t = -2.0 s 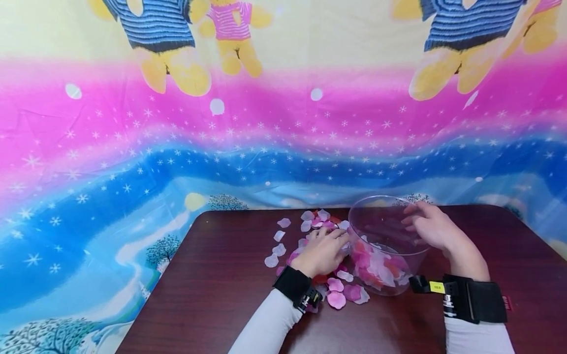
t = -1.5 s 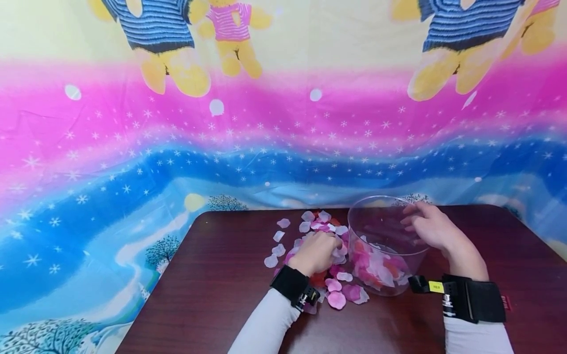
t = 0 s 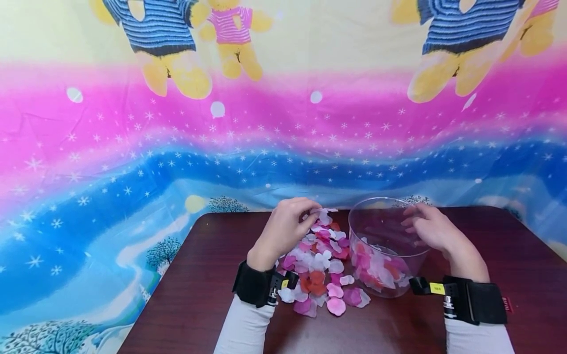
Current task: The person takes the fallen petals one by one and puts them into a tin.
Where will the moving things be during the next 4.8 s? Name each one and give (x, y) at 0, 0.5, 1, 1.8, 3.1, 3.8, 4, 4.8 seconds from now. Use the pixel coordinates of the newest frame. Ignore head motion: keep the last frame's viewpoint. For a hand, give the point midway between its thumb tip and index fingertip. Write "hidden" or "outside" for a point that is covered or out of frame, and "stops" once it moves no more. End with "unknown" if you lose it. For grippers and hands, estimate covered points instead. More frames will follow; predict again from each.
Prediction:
pale lilac petal: (326, 213) (363, 219) (380, 231) hidden hidden hidden hidden hidden
white petal: (323, 258) hidden hidden hidden (323, 259) (323, 253) (324, 245) (376, 223)
left hand: (323, 214) (357, 222) (373, 231) (369, 227) (319, 264) (321, 254) (320, 245) (367, 225)

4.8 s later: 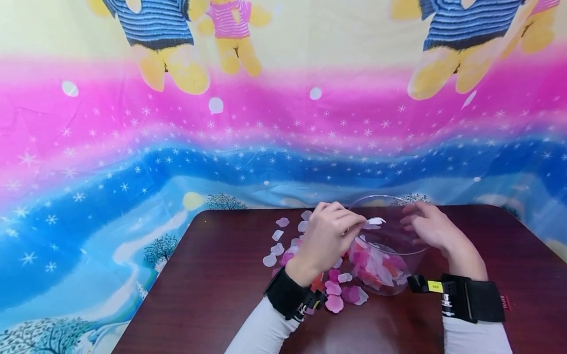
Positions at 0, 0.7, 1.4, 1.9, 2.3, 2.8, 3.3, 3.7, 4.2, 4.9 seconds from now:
hot pink petal: hidden hidden (321, 244) (321, 244) (321, 244) (321, 244) (320, 241) (319, 234) (316, 220) (359, 214)
left hand: (366, 223) (311, 205) (293, 219) (316, 228) (321, 229) (322, 235) (319, 236) (315, 230) (311, 218) (353, 216)

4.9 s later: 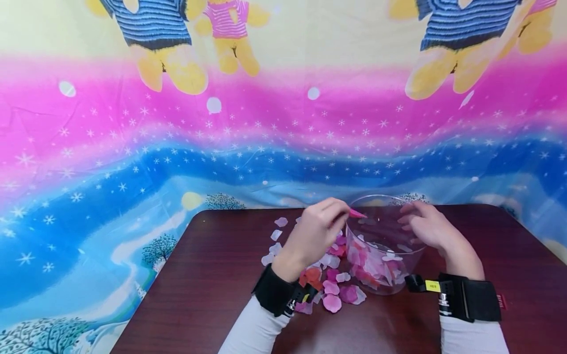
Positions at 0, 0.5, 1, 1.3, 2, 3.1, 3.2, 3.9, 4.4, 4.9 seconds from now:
hot pink petal: (356, 213) (372, 238) hidden hidden hidden hidden hidden hidden hidden hidden
magenta petal: hidden hidden hidden (320, 234) (321, 235) (322, 235) (321, 234) (330, 205) (371, 217) (367, 237)
left hand: (351, 215) (370, 232) (326, 206) (300, 200) (321, 233) (320, 234) (319, 231) (325, 210) (364, 223) (364, 225)

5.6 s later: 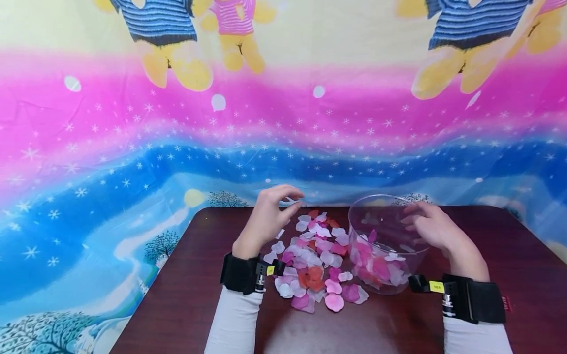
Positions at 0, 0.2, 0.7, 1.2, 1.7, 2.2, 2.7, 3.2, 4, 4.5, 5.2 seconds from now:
light pink petal: hidden hidden (300, 261) (302, 259) (308, 248) (330, 214) (368, 225) (371, 231) hidden hidden hidden
left hand: (305, 201) (301, 213) (301, 252) (302, 259) (306, 246) (330, 214) (365, 223) (369, 227) (300, 199) (310, 238) (323, 261)

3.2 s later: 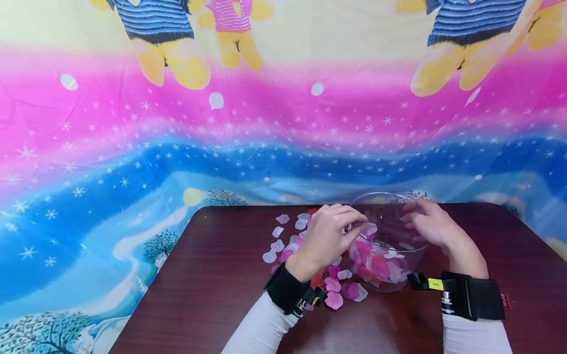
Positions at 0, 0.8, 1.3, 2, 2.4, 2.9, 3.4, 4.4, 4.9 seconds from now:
translucent white petal: hidden (325, 256) (325, 256) (326, 256) (326, 258) (324, 246) (320, 220) (381, 214) hidden
left hand: (368, 225) (298, 198) (308, 236) (322, 260) (321, 257) (319, 248) (316, 218) (378, 209) (363, 201)

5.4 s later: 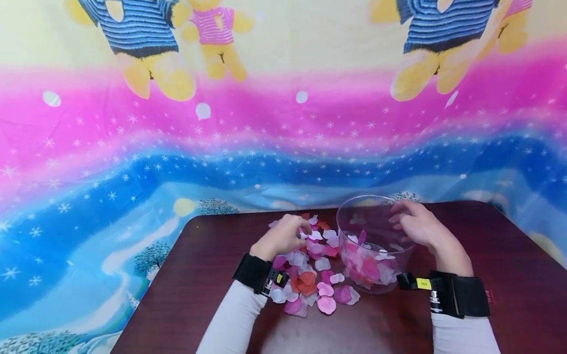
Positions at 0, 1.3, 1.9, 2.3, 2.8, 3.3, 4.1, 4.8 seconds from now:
pale pink petal: hidden hidden (307, 241) (303, 237) (300, 229) (318, 212) (356, 231) hidden
left hand: (311, 239) (313, 243) (308, 238) (303, 232) (297, 223) (313, 211) (350, 228) (327, 214)

